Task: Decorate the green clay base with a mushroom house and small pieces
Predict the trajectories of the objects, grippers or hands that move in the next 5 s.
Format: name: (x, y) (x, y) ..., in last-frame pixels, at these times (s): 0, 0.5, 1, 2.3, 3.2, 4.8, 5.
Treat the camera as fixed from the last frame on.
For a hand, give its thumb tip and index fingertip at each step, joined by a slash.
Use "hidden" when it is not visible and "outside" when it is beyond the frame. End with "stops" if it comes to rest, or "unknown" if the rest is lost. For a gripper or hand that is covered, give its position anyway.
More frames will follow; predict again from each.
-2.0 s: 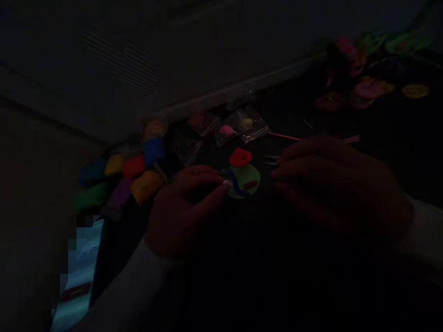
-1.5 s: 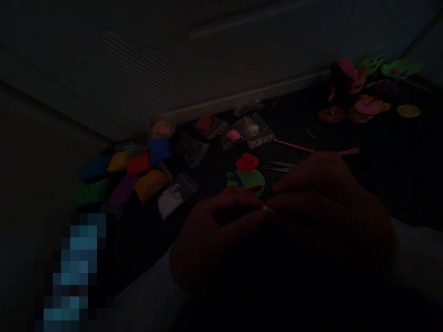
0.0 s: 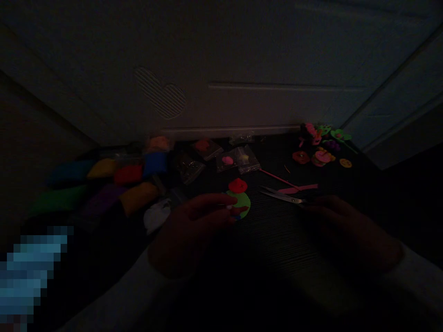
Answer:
small white clay piece: (230, 207) (216, 217) (171, 231) (182, 223) hidden hidden hidden
metal scissors: (292, 199) (270, 210) (240, 225) (226, 239) (231, 241) (282, 210) (279, 197)
left hand: (238, 211)/(233, 199) (218, 220)/(210, 214) (173, 232)/(170, 228) (181, 231)/(179, 224) (189, 235)/(188, 228) (199, 190)/(206, 180) (203, 195)/(211, 186)

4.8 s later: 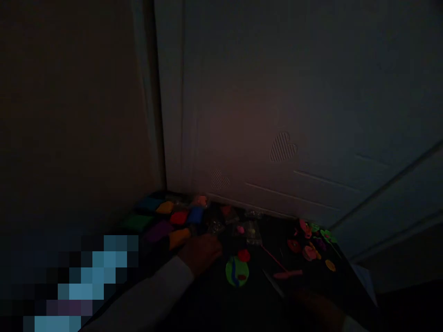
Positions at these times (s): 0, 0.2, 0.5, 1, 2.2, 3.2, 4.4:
small white clay piece: hidden hidden hidden hidden (292, 287) (276, 284) hidden
metal scissors: (277, 289) (277, 274) (272, 268) (289, 291) stops
left hand: (227, 246)/(231, 239) (226, 250)/(231, 245) (223, 251)/(227, 243) (262, 234)/(265, 199) (285, 283)/(288, 278) (277, 281)/(286, 277) (276, 267)/(286, 265)
right hand: (294, 306)/(290, 294) (289, 293)/(280, 278) (284, 282)/(278, 275) (282, 253)/(275, 241) (296, 290)/(303, 291) (282, 288)/(282, 278) (284, 288)/(285, 280)

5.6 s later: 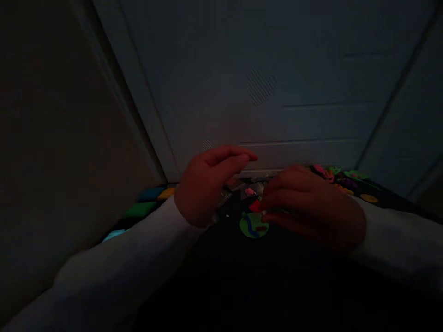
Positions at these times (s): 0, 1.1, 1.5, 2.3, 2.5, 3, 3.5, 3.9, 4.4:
small white clay piece: (264, 213) (266, 248) (267, 252) (270, 262) (272, 264) (272, 267) (272, 270) (271, 273) (271, 276)
left hand: (249, 164)/(256, 166) (256, 249)/(262, 250) (262, 258)/(266, 254) (255, 250)/(262, 252) stops
right hand: (270, 222)/(266, 217) (273, 251)/(268, 248) (274, 254)/(270, 252) (277, 266)/(268, 258) (276, 269)/(271, 264) (286, 280)/(270, 266) (292, 294)/(269, 275) (293, 305)/(268, 279) (289, 282)/(268, 265)

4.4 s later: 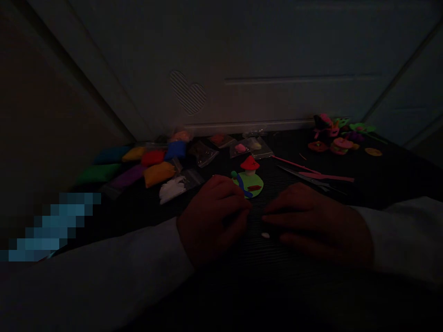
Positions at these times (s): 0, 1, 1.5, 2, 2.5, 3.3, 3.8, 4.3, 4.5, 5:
small white clay piece: (265, 235) (261, 232) hidden hidden hidden (259, 238) (262, 232) (266, 231) (266, 230) (266, 226)
right hand: (285, 240)/(262, 225) (284, 254)/(259, 234) (283, 256)/(259, 235) (284, 258)/(260, 237) (284, 257)/(261, 236) (280, 261)/(258, 237) (276, 238)/(259, 221) (271, 230)/(261, 230) (274, 231)/(265, 228) (275, 229)/(265, 226)

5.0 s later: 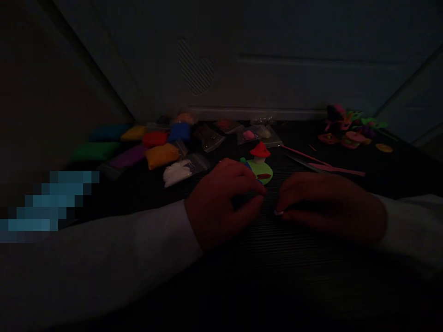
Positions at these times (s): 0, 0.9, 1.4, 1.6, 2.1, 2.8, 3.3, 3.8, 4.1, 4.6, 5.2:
small white clay piece: (278, 213) (266, 221) (268, 222) (268, 222) (267, 222) (265, 222) (265, 223) (264, 225) (264, 226) (265, 220) (266, 214)
left hand: (260, 198)/(267, 195) (251, 177)/(254, 181) (248, 173)/(249, 178) (248, 173)/(249, 178) (249, 174)/(250, 178) stops
right hand: (287, 217)/(277, 213) (276, 223)/(263, 218) (285, 231)/(268, 216) (291, 242)/(268, 220) (291, 260)/(264, 229) (287, 258)/(262, 225) (287, 266)/(260, 228) (287, 269)/(259, 229) (289, 246)/(263, 211) (288, 267)/(260, 220) (289, 264)/(260, 216)

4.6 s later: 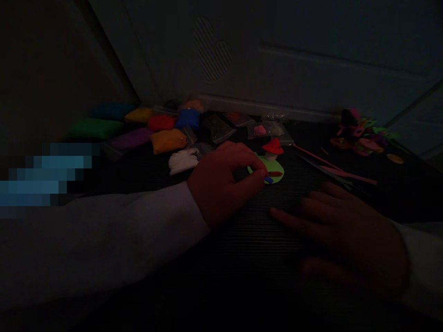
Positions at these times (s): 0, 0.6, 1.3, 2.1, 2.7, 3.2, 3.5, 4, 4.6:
pink plastic clay knife: (349, 176) (349, 176) (349, 176) (349, 176) (349, 176) (349, 176) (349, 176) (349, 176) (351, 166)
left hand: (266, 172)/(266, 177) (264, 173)/(265, 177) (265, 174)/(265, 179) (265, 174)/(266, 178) (265, 175)/(267, 179) (266, 177)/(266, 181) (264, 176)/(264, 178) (265, 189)/(266, 191) (270, 217)/(267, 217)
right hand: (295, 271)/(268, 219) (297, 268)/(269, 215) (297, 272)/(268, 218) (297, 271)/(268, 218) (280, 228)/(275, 213) (281, 220)/(271, 214) (283, 214)/(272, 214) (355, 169)/(350, 168) (363, 170)/(360, 175)

